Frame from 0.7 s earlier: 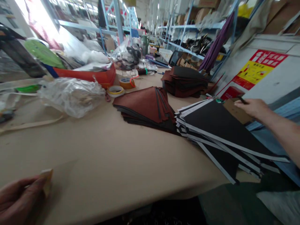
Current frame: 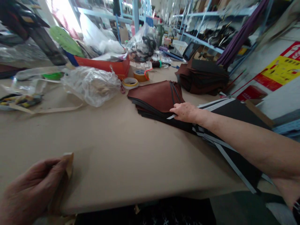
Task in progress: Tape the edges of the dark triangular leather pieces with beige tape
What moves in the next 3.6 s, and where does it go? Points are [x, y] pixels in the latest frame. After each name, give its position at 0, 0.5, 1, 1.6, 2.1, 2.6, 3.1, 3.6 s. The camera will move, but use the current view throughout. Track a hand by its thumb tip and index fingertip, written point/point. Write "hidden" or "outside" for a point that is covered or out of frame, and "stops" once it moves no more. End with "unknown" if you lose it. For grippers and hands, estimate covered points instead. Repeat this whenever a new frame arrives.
dark triangular leather piece: [155, 96] [151, 89] [154, 96] [162, 58] [152, 86] [142, 115] [130, 149] [146, 152]
beige tape strip: hidden [68, 166] [68, 167] [69, 164] [53, 168] [30, 192] [94, 166] [134, 196]
yellow-handled blade: [172, 117] [176, 87] [167, 115] [198, 39] [186, 85] [172, 137] [156, 199] [187, 161]
right hand: [174, 116]/[172, 114] [176, 92]/[173, 94] [167, 117]/[167, 111] [191, 49]/[190, 53] unknown

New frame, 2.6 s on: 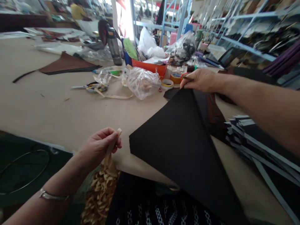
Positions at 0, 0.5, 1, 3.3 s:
dark triangular leather piece: [177, 112] [162, 138] [177, 144] [173, 138]
beige tape strip: [114, 142] [139, 142] [170, 172] [181, 167]
yellow-handled blade: [209, 136] [183, 184] [218, 162] [235, 169]
left hand: [120, 133]/[117, 141] [140, 143]/[137, 146] [174, 172]/[169, 177] [157, 164]/[144, 169]

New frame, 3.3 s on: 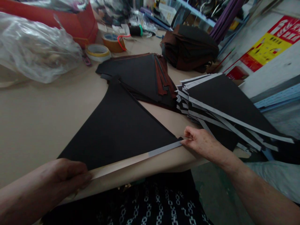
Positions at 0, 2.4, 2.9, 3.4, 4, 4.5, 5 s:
dark triangular leather piece: [120, 128] [116, 133] [121, 131] [104, 137] [105, 143] stops
beige tape strip: [129, 162] outside outside outside [56, 193] [51, 196] [43, 223]
yellow-handled blade: [185, 138] [97, 211] [92, 202] [73, 182] [70, 210] [80, 205] [83, 212]
right hand: [183, 140]/[186, 141] [108, 185]/[87, 199] [105, 182]/[76, 193] [64, 191]/[67, 191] [58, 201]/[59, 208] [70, 193]/[64, 181] [73, 195]/[58, 182]

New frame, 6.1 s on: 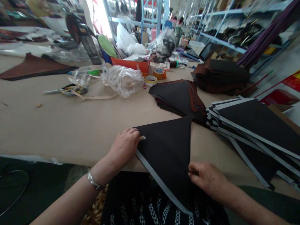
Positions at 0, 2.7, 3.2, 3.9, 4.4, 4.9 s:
dark triangular leather piece: [170, 153] [159, 146] stops
beige tape strip: [142, 138] [149, 135] [151, 135] [134, 135] [130, 135] [118, 139]
yellow-handled blade: [191, 173] [194, 121] [193, 122] [189, 123] [185, 123] [157, 130]
right hand: [191, 175]/[191, 179] [192, 124]/[195, 127] [192, 123]/[192, 124] [183, 127]/[185, 129] [179, 126]/[181, 129] [154, 132]/[151, 132]

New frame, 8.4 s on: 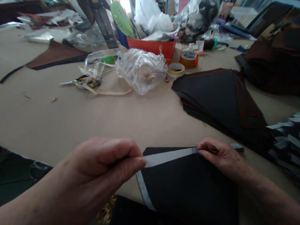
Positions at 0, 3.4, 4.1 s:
beige tape strip: [164, 157] [137, 155] [137, 157]
yellow-handled blade: [209, 149] [170, 143] hidden
right hand: [201, 152]/[201, 156] [166, 148]/[167, 157] unknown

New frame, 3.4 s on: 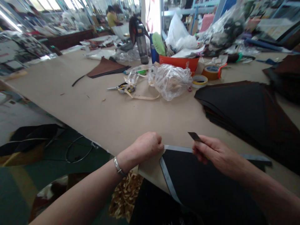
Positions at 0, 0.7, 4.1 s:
beige tape strip: [163, 149] [163, 150] [142, 134]
yellow-handled blade: [197, 140] hidden [242, 129]
left hand: [160, 146]/[157, 150] [160, 146]/[159, 147] [141, 138]/[140, 136]

